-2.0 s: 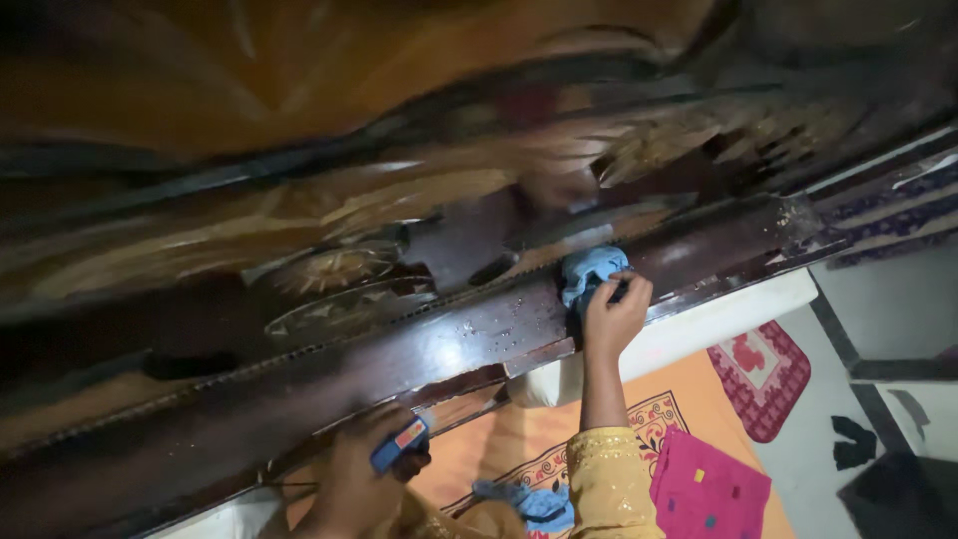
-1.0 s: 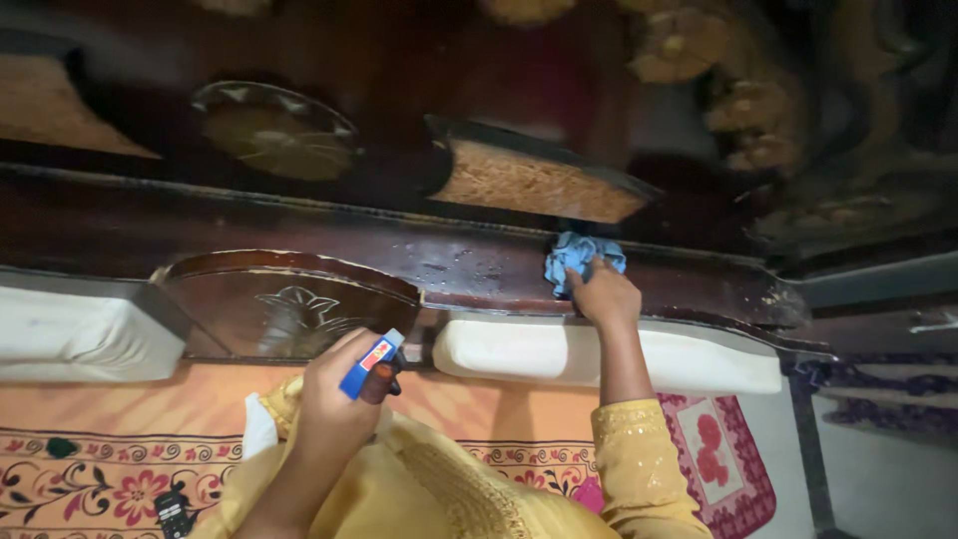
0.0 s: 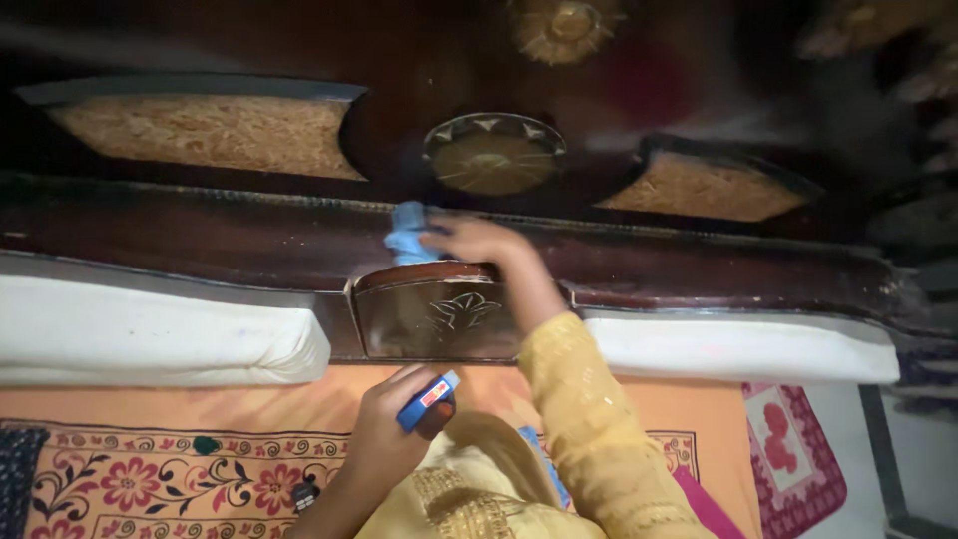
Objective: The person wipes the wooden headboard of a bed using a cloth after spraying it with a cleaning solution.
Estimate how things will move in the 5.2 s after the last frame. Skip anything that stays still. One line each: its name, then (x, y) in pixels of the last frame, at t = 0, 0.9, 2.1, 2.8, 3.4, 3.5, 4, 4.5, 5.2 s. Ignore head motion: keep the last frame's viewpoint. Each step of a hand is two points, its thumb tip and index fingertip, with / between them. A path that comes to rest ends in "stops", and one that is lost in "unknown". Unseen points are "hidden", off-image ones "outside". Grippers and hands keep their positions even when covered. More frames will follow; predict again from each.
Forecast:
light blue cleaning cloth: (410, 235) (753, 271) (777, 253) (760, 268) (612, 270) (625, 266) (876, 278) (734, 250) (809, 289)
spray bottle with blue trigger head: (427, 401) (539, 382) (584, 368) (604, 371) (671, 371) (667, 361) (618, 354) (664, 349) (705, 383)
left hand: (458, 401)/(442, 399) (571, 385)/(548, 384) (617, 375)/(587, 368) (639, 382)/(614, 367) (715, 382)/(669, 374) (707, 372)/(670, 364) (656, 359)/(619, 338) (706, 362)/(663, 345) (747, 396)/(704, 377)
right hand: (419, 240)/(427, 219) (704, 270)/(725, 262) (790, 281)/(796, 252) (778, 282)/(778, 282) (634, 298)/(617, 265) (669, 291)/(642, 263) (932, 295)/(943, 288) (754, 276)/(744, 245) (831, 325)/(831, 295)

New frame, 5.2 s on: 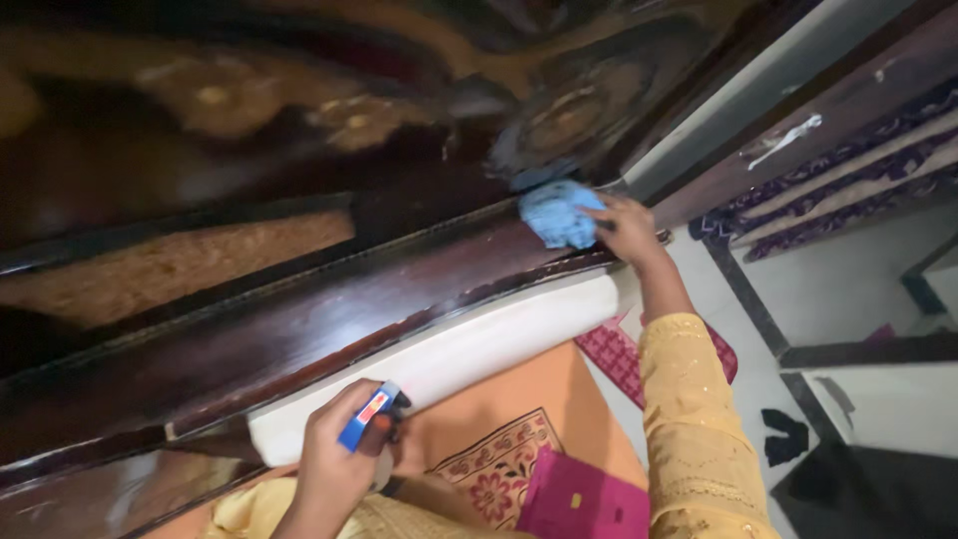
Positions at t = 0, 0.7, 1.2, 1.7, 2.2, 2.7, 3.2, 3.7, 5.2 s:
light blue cleaning cloth: (561, 213) (507, 218) (641, 162) (762, 200) (652, 278) (682, 364) (640, 331) (602, 217) (609, 179)
spray bottle with blue trigger head: (368, 416) (383, 411) (360, 415) (328, 423) (395, 337) (407, 326) (396, 325) (318, 369) (282, 388)
left hand: (395, 414)/(389, 399) (408, 410)/(401, 396) (380, 410)/(384, 399) (349, 415)/(347, 404) (431, 339)/(406, 334) (447, 337)/(414, 324) (428, 324)/(405, 328) (329, 367)/(336, 364) (294, 384)/(297, 385)
right hand: (594, 234)/(579, 210) (524, 228)/(509, 210) (643, 173)/(644, 151) (726, 180)/(736, 158) (688, 312)/(701, 298) (699, 358)/(712, 345) (656, 337)/(670, 322) (611, 208)/(630, 182) (624, 185)/(633, 158)

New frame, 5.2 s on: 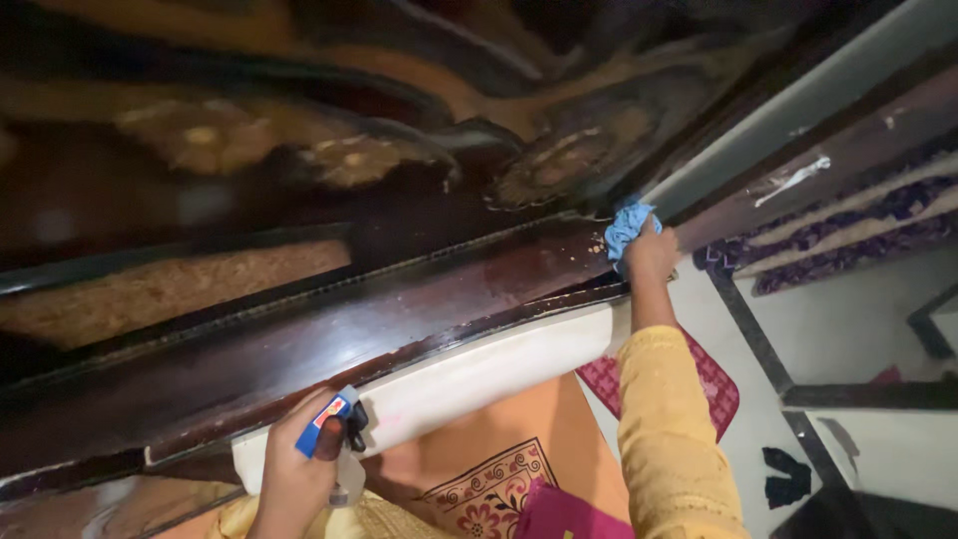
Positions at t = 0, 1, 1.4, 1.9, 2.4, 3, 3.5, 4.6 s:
light blue cleaning cloth: (629, 229) (352, 325) (454, 286) (547, 234) (349, 308) (471, 203) (289, 239) (449, 213)
spray bottle with blue trigger head: (328, 422) (303, 430) (311, 418) (312, 416) (321, 403) (329, 398) (308, 426) (304, 423)
left hand: (344, 420)/(337, 420) (309, 427)/(324, 427) (322, 418)/(333, 412) (325, 413)/(336, 413) (332, 397)/(341, 394) (339, 387)/(352, 396) (316, 413)/(330, 405) (311, 411)/(325, 407)
right hand: (643, 235)/(653, 210) (373, 318)/(360, 307) (480, 266)/(461, 262) (568, 240)/(578, 230) (372, 306)/(375, 304) (487, 196)/(494, 195) (246, 278)/(216, 274) (461, 202)/(484, 185)

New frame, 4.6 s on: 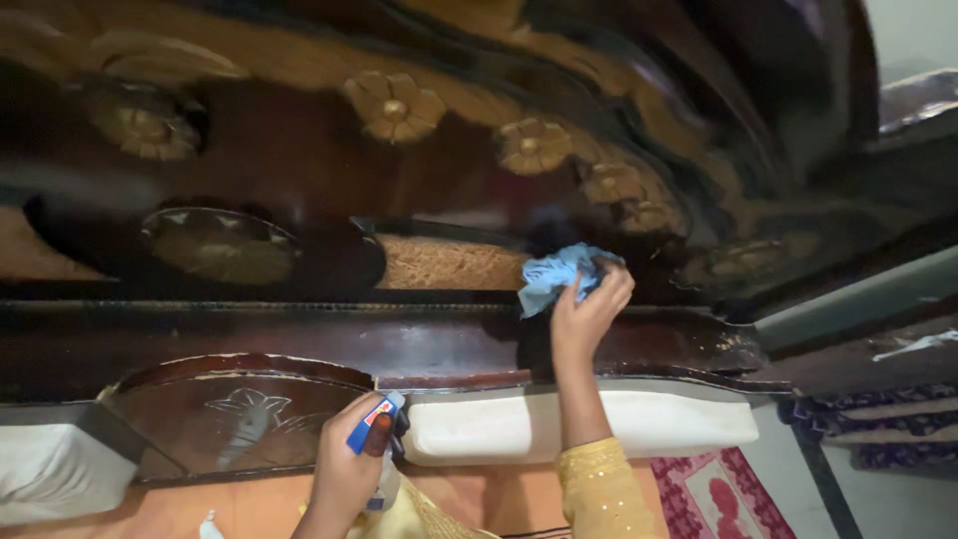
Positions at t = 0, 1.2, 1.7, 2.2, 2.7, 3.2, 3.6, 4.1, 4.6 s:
light blue cleaning cloth: (560, 275) (538, 273) (394, 252) (545, 273) (478, 260) (453, 284) (344, 241) (300, 264) (260, 269)
spray bottle with blue trigger head: (376, 425) (376, 412) (325, 436) (368, 415) (357, 426) (320, 435) (330, 431) (259, 465) (231, 474)
left hand: (391, 418)/(393, 417) (387, 408)/(397, 399) (334, 429)/(342, 422) (382, 409)/(383, 401) (369, 419)/(373, 416) (328, 427)/(340, 430) (343, 421)/(347, 420) (261, 460)/(281, 455) (234, 470)/(258, 458)
right hand: (575, 269)/(602, 261) (550, 268)/(562, 263) (369, 249)/(381, 230) (553, 271)/(565, 257) (436, 268)/(460, 230) (421, 291)/(375, 267) (322, 256)/(290, 223) (261, 266)/(210, 238) (273, 278)/(233, 252)

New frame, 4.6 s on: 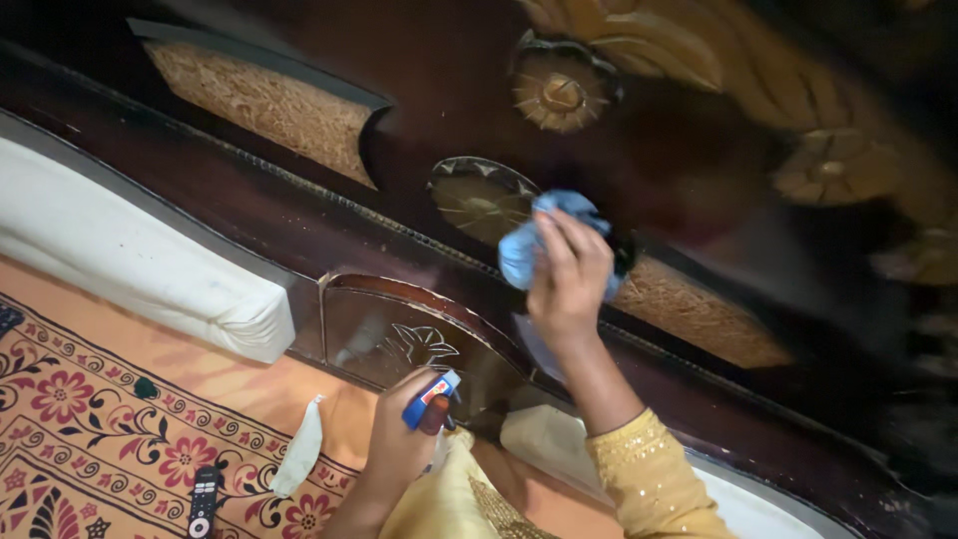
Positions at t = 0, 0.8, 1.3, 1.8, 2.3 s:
light blue cleaning cloth: (548, 240) (571, 384) (581, 420) (576, 421) (571, 420)
spray bottle with blue trigger head: (431, 400) (431, 349) (451, 336) (437, 332) (430, 335)
left hand: (448, 402)/(444, 395) (474, 352)/(435, 336) (500, 349)/(450, 312) (478, 347)/(434, 308) (475, 347)/(427, 311)
right hand: (545, 250)/(544, 216) (586, 352)/(572, 333) (597, 391)/(583, 371) (591, 391)/(576, 370) (585, 390)/(568, 368)

